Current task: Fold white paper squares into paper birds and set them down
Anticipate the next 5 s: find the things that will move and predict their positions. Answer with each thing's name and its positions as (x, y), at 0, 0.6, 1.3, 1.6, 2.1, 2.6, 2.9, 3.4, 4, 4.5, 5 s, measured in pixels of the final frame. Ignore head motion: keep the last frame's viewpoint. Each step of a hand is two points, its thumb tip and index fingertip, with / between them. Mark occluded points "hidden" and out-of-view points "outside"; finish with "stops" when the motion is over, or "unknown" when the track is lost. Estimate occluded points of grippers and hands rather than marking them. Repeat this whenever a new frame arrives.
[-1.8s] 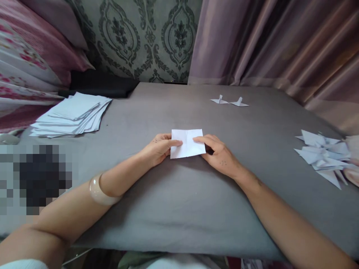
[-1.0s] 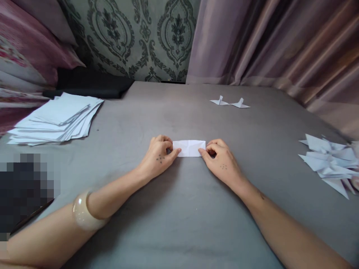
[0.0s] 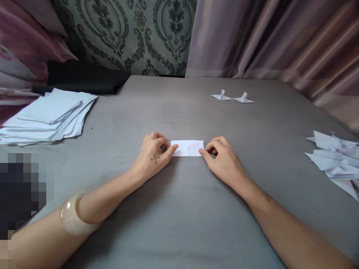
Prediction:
left hand: (176, 146)/(169, 153) (190, 160)/(192, 152) (190, 143)/(189, 144) (182, 151)/(188, 150) (183, 155)/(189, 154) (186, 149)/(183, 153) (185, 150)/(180, 152) (185, 153)/(183, 160) (184, 157)/(186, 156) (185, 152)/(184, 154) (187, 142)/(187, 146)
right hand: (201, 150)/(207, 154) (206, 149)/(209, 153) (196, 148)/(197, 147) (199, 151)/(195, 146) (201, 156)/(193, 152) (196, 147)/(200, 154) (195, 146)/(200, 152) (196, 147)/(201, 152) (196, 149)/(191, 142) (196, 153)/(192, 145) (206, 143)/(203, 131)

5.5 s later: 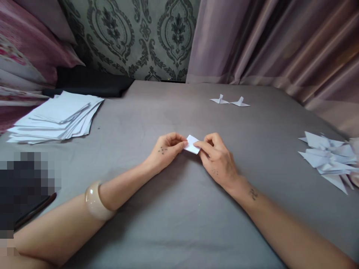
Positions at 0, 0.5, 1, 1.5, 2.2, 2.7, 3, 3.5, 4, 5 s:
small white paper square: (192, 144) (191, 147) (190, 147) (190, 147) (191, 148) (190, 147) (188, 148) (190, 149) (193, 148) (178, 128)
left hand: (188, 143)/(187, 145) (186, 151)/(185, 154) (185, 148)/(182, 153) (186, 148)/(181, 153) (184, 148)/(187, 149) (181, 155)/(185, 157) (174, 165)/(180, 166) (186, 160)/(179, 164) (186, 152)/(187, 151) (174, 127)/(175, 126)
right hand: (203, 149)/(194, 147) (197, 149)/(196, 152) (196, 147)/(200, 152) (195, 147)/(200, 151) (201, 148)/(204, 148) (198, 156)/(187, 156) (193, 160)/(186, 156) (200, 159)/(193, 159) (210, 149)/(204, 145) (181, 131)/(183, 130)

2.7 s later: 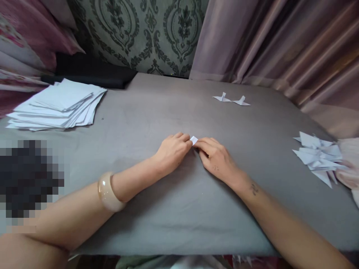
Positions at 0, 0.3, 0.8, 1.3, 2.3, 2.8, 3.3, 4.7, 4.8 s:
small white paper square: (194, 140) (192, 141) (194, 142) (197, 142) (185, 122) (185, 127) (181, 124) (183, 126) (184, 126)
left hand: (185, 148)/(188, 150) (178, 157)/(184, 159) (190, 152)/(183, 157) (190, 145)/(190, 145) (181, 120)/(182, 119) (179, 124)/(182, 122) (183, 125)/(181, 118) (187, 130)/(183, 121) (188, 131)/(184, 120)
right hand: (201, 149)/(191, 149) (197, 153)/(190, 149) (204, 152)/(197, 152) (213, 144)/(207, 139) (187, 125)/(188, 124) (188, 126)/(188, 122) (182, 130)/(179, 126) (187, 133)/(183, 131) (188, 132)/(184, 132)

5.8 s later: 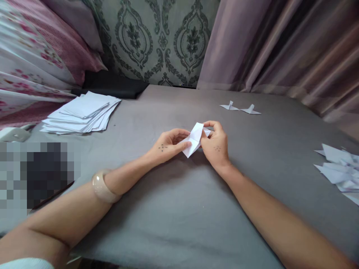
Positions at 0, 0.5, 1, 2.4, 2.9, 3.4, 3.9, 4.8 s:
small white paper square: (195, 139) (192, 134) (184, 140) (186, 134) stops
left hand: (193, 144)/(193, 136) (190, 134)/(190, 132) (182, 138)/(177, 131) (187, 143)/(184, 147) (187, 142)/(184, 145) (187, 143)/(184, 146) (187, 144)/(184, 144) (180, 145)/(183, 146)
right hand: (198, 129)/(202, 127) (189, 136)/(195, 127) (192, 140)/(194, 129) (197, 145)/(196, 148) (196, 144)/(197, 147) (201, 144)/(203, 146) (200, 146)/(190, 145) (201, 151)/(191, 149)

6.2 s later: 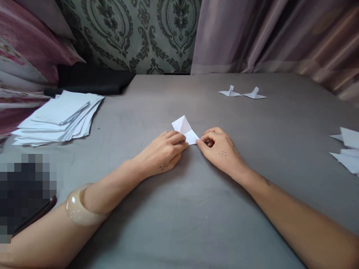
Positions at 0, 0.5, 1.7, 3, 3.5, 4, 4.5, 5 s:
left hand: (183, 150)/(190, 148) (187, 154)/(195, 148) (183, 151)/(181, 156) (186, 147)/(181, 149) (186, 141)/(185, 138) (185, 141)/(186, 138) (172, 143)/(179, 141) (182, 137)/(179, 141)
right hand: (199, 141)/(200, 146) (206, 138)/(204, 142) (208, 144)/(201, 146) (198, 147)/(197, 149) (199, 144)/(201, 147) (208, 143)/(199, 143) (203, 150)/(191, 150) (202, 151)/(189, 149)

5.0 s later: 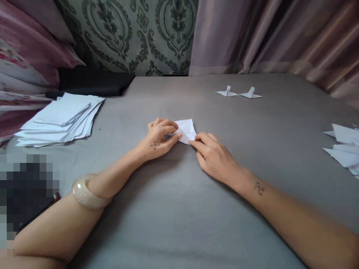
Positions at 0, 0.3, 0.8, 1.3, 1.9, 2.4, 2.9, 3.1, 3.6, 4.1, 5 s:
left hand: (181, 135)/(178, 139) (170, 140)/(175, 137) (184, 138)/(180, 121) (185, 145)/(189, 146) (188, 151)/(193, 147) (191, 153)/(198, 146) (191, 155)/(189, 152) (189, 153)/(187, 152) (187, 146)/(187, 141) (183, 145)/(184, 147) (189, 141)/(183, 144)
right hand: (201, 149)/(188, 147) (200, 149)/(189, 147) (201, 149)/(188, 147) (202, 146)/(193, 146) (201, 143)/(204, 148) (207, 132)/(209, 135) (200, 138)/(199, 139) (197, 140)/(200, 139) (197, 138)/(198, 128) (199, 144)/(197, 145) (201, 141)/(202, 142)

